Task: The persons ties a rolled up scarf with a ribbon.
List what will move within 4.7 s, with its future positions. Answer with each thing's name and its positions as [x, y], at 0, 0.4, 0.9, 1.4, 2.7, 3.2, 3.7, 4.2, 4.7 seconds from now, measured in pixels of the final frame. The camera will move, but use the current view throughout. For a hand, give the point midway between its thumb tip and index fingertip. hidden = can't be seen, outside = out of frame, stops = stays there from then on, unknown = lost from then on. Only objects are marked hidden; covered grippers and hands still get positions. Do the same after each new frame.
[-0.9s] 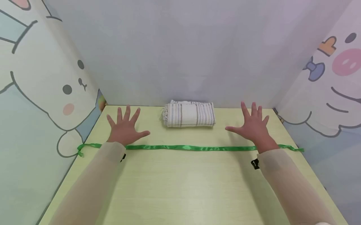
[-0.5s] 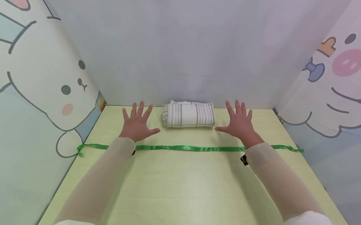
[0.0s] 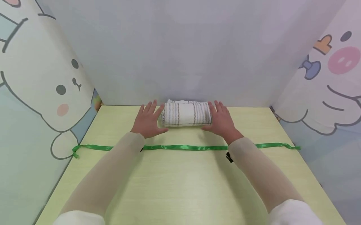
rolled white striped scarf: [187, 114] [187, 114] [187, 114] [186, 113] [186, 112] [184, 109] [182, 108] [181, 109] [179, 111]
left hand: [165, 117] [172, 118] [175, 115] [179, 116] [173, 111] [170, 109] [168, 108] [164, 108] [161, 111]
right hand: [207, 115] [201, 116] [199, 115] [198, 115] [199, 112] [198, 111] [197, 111] [196, 113] [196, 117]

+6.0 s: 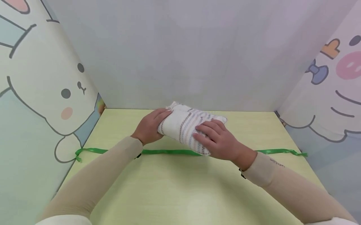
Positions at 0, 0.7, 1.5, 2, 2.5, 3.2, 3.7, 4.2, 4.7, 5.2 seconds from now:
rolled white striped scarf: [189, 128] [191, 132] [191, 133] [193, 134] [193, 139] [188, 141] [188, 145] [189, 149] stops
left hand: [169, 122] [174, 121] [174, 118] [174, 120] [179, 120] [176, 119] [185, 123] [184, 126] [186, 129] [183, 129]
right hand: [196, 141] [189, 149] [185, 150] [188, 148] [184, 154] [189, 160] [187, 166] [186, 170] [185, 174] [184, 182]

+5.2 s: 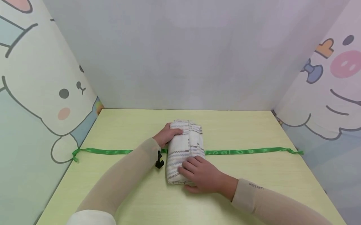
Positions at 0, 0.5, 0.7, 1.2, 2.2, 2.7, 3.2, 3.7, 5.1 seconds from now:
green satin ribbon: [209, 153] [209, 153] [209, 153] [209, 153] [209, 153] [209, 153] [163, 152] stops
left hand: [180, 128] [175, 126] [167, 125] [160, 137] [158, 150] [159, 155] [158, 155] [160, 151] [129, 155]
right hand: [181, 181] [184, 180] [187, 174] [197, 154] [210, 154] [210, 157] [208, 156] [209, 152] [237, 153]

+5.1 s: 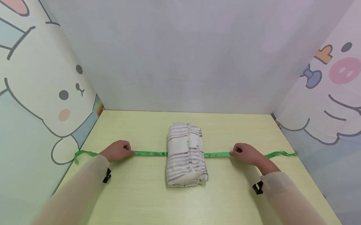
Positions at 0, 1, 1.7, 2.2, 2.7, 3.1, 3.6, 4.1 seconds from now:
left hand: [129, 155] [110, 157] [100, 156] [93, 156] [90, 148] [118, 151] [145, 156] [149, 159]
right hand: [235, 155] [255, 157] [271, 161] [273, 158] [276, 150] [249, 151] [227, 158] [219, 158]

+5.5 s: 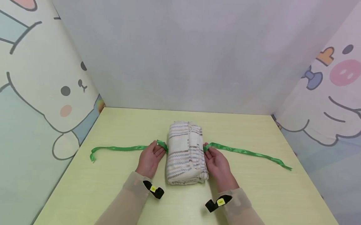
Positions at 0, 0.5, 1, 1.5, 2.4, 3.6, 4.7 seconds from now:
green satin ribbon: [163, 146] [163, 146] [165, 144] [162, 144] [164, 145] [168, 143] [173, 137]
left hand: [157, 144] [157, 147] [164, 143] [165, 144] [158, 137] [161, 135] [171, 129]
right hand: [210, 147] [210, 146] [208, 147] [212, 143] [217, 140] [213, 134] [199, 134]

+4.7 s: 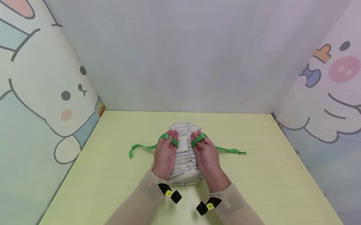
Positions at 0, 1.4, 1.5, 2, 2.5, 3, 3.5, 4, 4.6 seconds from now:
green satin ribbon: [173, 141] [183, 137] [183, 137] [182, 138] [183, 137] [186, 140] [187, 144] stops
left hand: [170, 133] [184, 136] [184, 136] [185, 136] [183, 138] [176, 137] [169, 138] [161, 139] [151, 136]
right hand: [199, 137] [182, 141] [183, 142] [183, 144] [188, 141] [199, 137] [205, 138] [211, 136] [219, 137]

